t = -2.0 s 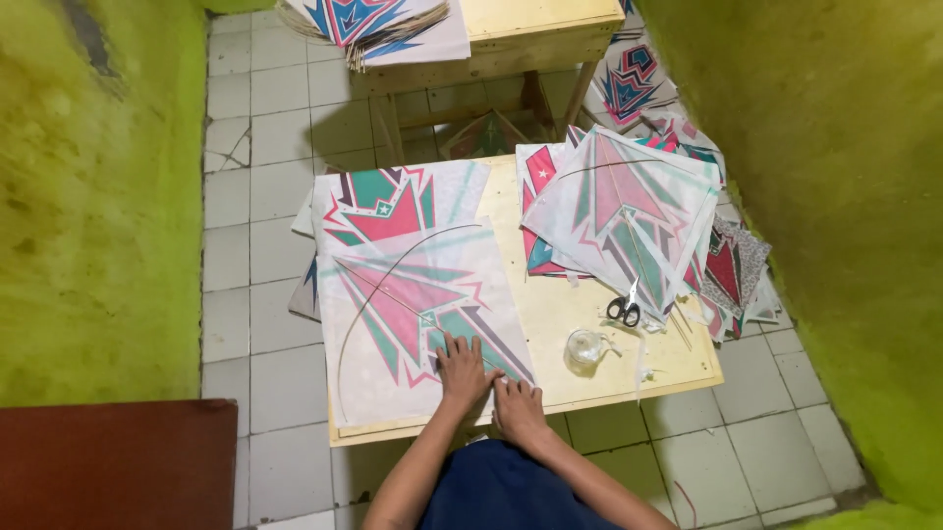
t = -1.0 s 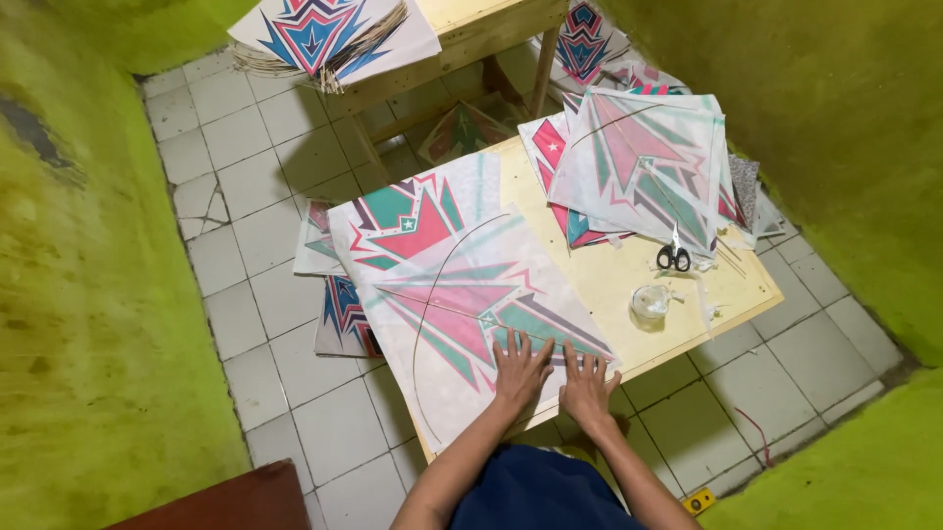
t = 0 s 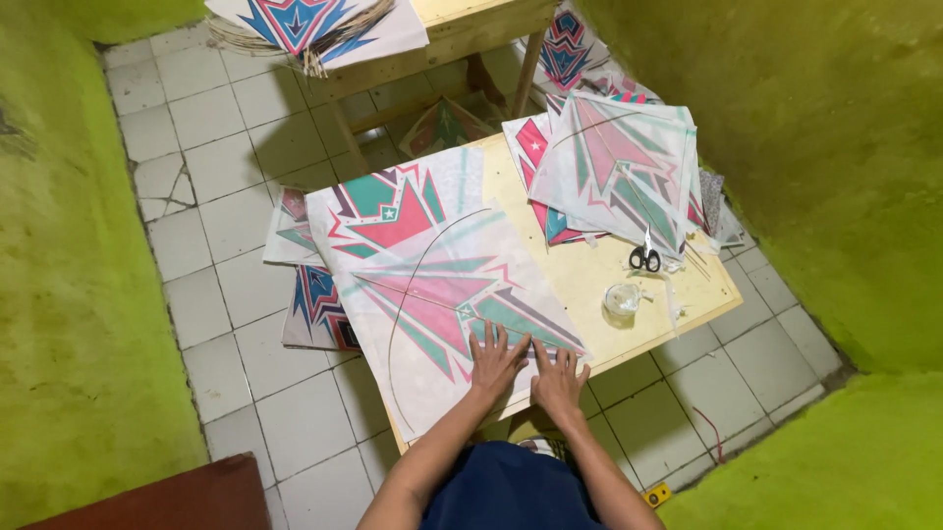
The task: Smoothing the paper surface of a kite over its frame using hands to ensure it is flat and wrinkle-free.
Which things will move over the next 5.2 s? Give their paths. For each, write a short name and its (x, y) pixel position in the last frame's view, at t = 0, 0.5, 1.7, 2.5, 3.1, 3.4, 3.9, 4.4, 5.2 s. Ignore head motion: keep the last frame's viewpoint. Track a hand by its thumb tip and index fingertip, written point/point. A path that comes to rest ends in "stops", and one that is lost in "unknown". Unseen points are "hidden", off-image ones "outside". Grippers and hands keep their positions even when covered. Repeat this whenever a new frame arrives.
left hand: (528, 361)/(531, 334) (527, 360)/(529, 337) (524, 352)/(526, 338) (526, 356)/(526, 336) (530, 360)/(527, 339) (530, 358)/(527, 334) (529, 359)/(516, 321) (524, 354)/(510, 325) (509, 349)/(509, 327)
right hand: (539, 379)/(536, 341) (539, 378)/(536, 340) (544, 371)/(537, 339) (544, 377)/(536, 339) (536, 377)/(537, 338) (533, 361)/(535, 338) (542, 373)/(539, 336) (549, 368)/(540, 338) (539, 359)/(540, 344)

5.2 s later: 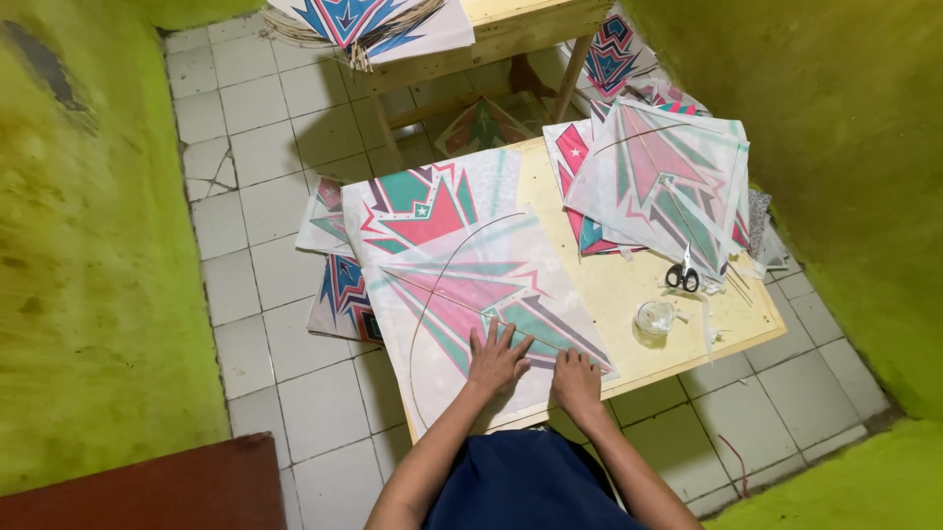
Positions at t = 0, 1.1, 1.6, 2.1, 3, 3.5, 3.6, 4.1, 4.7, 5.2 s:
left hand: (530, 360)/(532, 337) (528, 355)/(518, 330) (522, 346)/(519, 328) (513, 340)/(507, 325) (511, 347)/(503, 323) (503, 341)/(499, 321) (501, 340)/(495, 317) (498, 333)/(490, 317) (487, 336)/(484, 318) (486, 336)/(481, 313)
right hand: (559, 372)/(562, 357) (543, 364)/(545, 349) (534, 363)/(536, 329) (531, 366)/(527, 331) (517, 369)/(527, 332) (518, 361)/(512, 328) (517, 357)/(512, 328) (516, 357)/(513, 326) (502, 356)/(504, 331) (500, 358)/(499, 319)

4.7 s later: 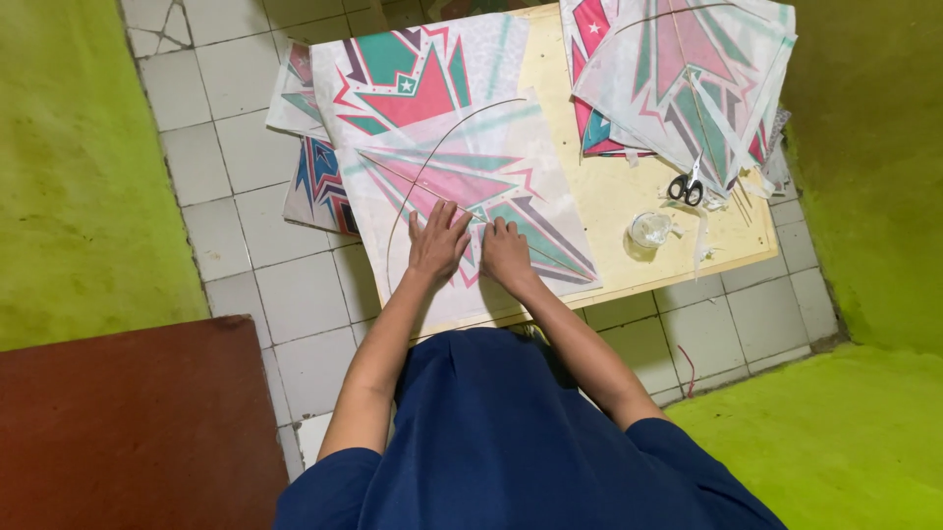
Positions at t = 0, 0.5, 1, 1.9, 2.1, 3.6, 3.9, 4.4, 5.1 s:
left hand: (471, 233)/(470, 215) (470, 234)/(467, 209) (466, 227)/(464, 210) (455, 227)/(453, 203) (453, 227)/(451, 202) (446, 223)/(438, 191) (447, 223)/(440, 192) (454, 220)/(446, 198) (491, 217)/(449, 203)
right hand: (486, 256)/(490, 230) (483, 258)/(486, 217) (478, 244)/(483, 227) (465, 231)/(470, 223) (460, 238)/(467, 225) (449, 224)/(454, 216) (449, 229)/(452, 209) (479, 273)/(488, 223) (570, 307)/(574, 272)

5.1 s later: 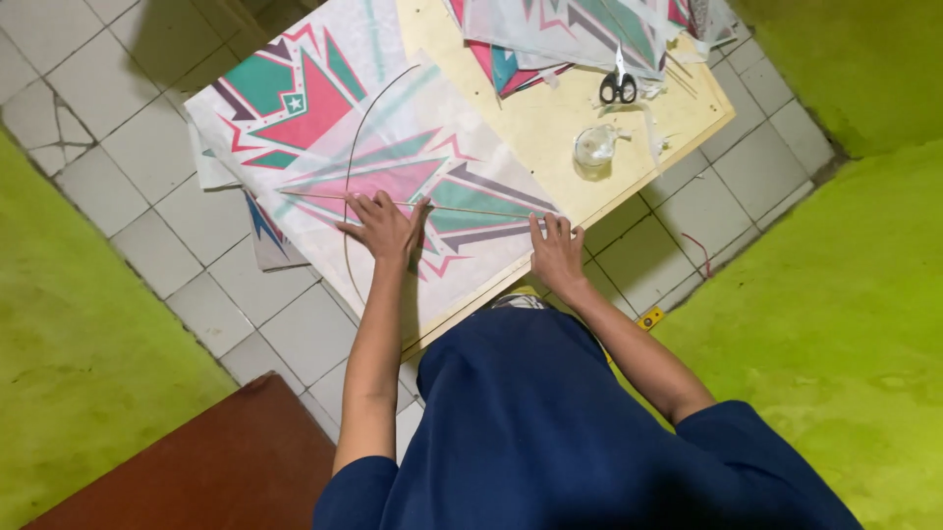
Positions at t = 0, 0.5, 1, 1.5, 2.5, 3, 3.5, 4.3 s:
left hand: (427, 201)/(382, 204) (432, 201)/(376, 197) (438, 198)/(379, 199) (443, 205)/(382, 200) (439, 209)/(377, 190) (411, 195)/(386, 179) (449, 208)/(449, 211) (507, 246)/(506, 215)
right hand: (542, 253)/(532, 219) (537, 236)/(533, 216) (534, 236)/(532, 215) (535, 232)/(529, 217) (528, 250)/(529, 216) stops

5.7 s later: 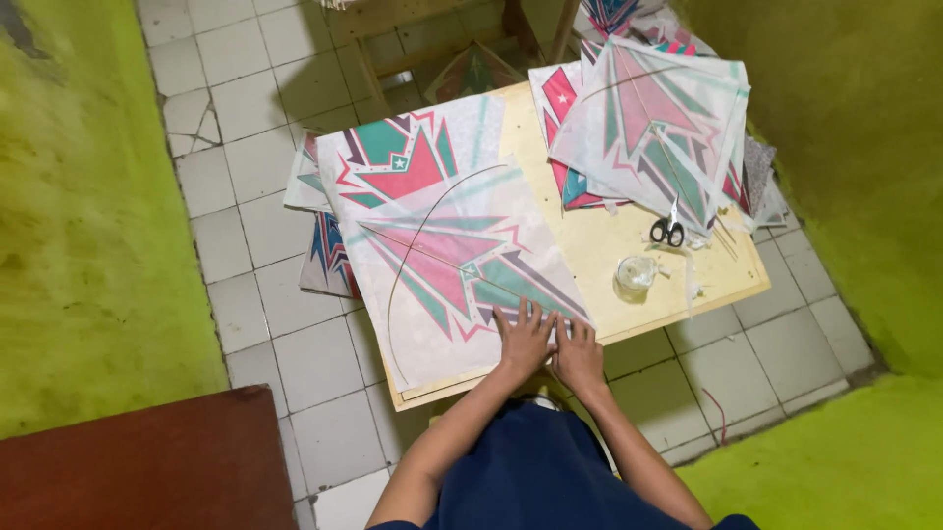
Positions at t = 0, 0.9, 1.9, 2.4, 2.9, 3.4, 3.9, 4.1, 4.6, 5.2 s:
left hand: (558, 345)/(555, 313) (564, 325)/(551, 316) (556, 336)/(549, 303) (551, 341)/(551, 310) (555, 341)/(552, 311) (558, 343)/(551, 313) (554, 345)/(552, 314) (555, 349)/(552, 314) (563, 353)/(550, 311) (563, 346)/(549, 315)
right hand: (557, 351)/(560, 316) (577, 355)/(575, 328) (566, 349)/(577, 328) (563, 349)/(581, 329) (567, 347)/(579, 330) (585, 330)/(581, 324) (559, 343)/(558, 318) stops

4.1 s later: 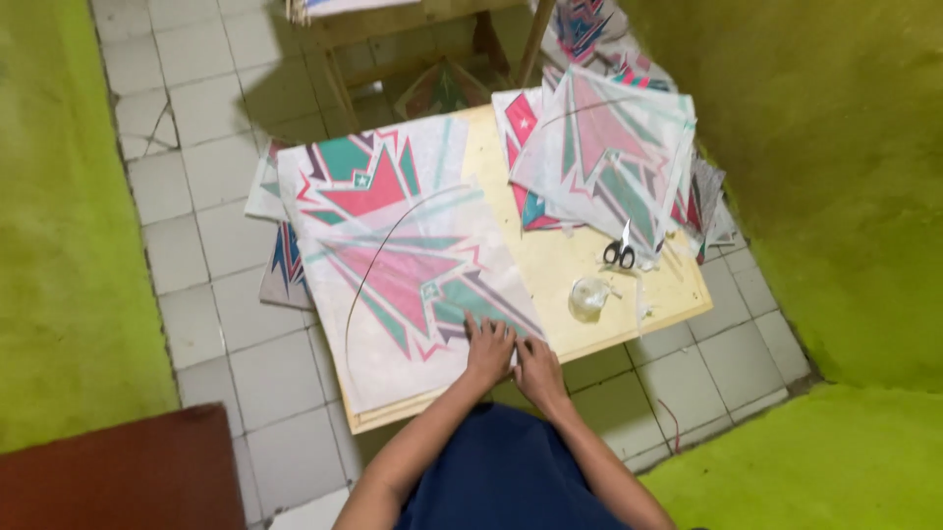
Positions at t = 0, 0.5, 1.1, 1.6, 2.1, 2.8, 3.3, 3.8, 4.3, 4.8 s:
left hand: (513, 358)/(511, 323) (521, 362)/(510, 321) (521, 354)/(509, 324) (520, 358)/(515, 320) (517, 359)/(515, 320) (518, 364)/(517, 323) (517, 358)/(518, 324) (515, 351)/(514, 323) (501, 346)/(499, 314) (500, 339)/(493, 313)
right hand: (517, 358)/(517, 332) (525, 357)/(524, 328) (522, 357)/(522, 330) (521, 356)/(524, 330) (519, 353)/(525, 326) (515, 358)/(524, 324) (513, 352)/(525, 325) (510, 350)/(521, 323) (521, 349)/(524, 329) (506, 343)/(504, 321)

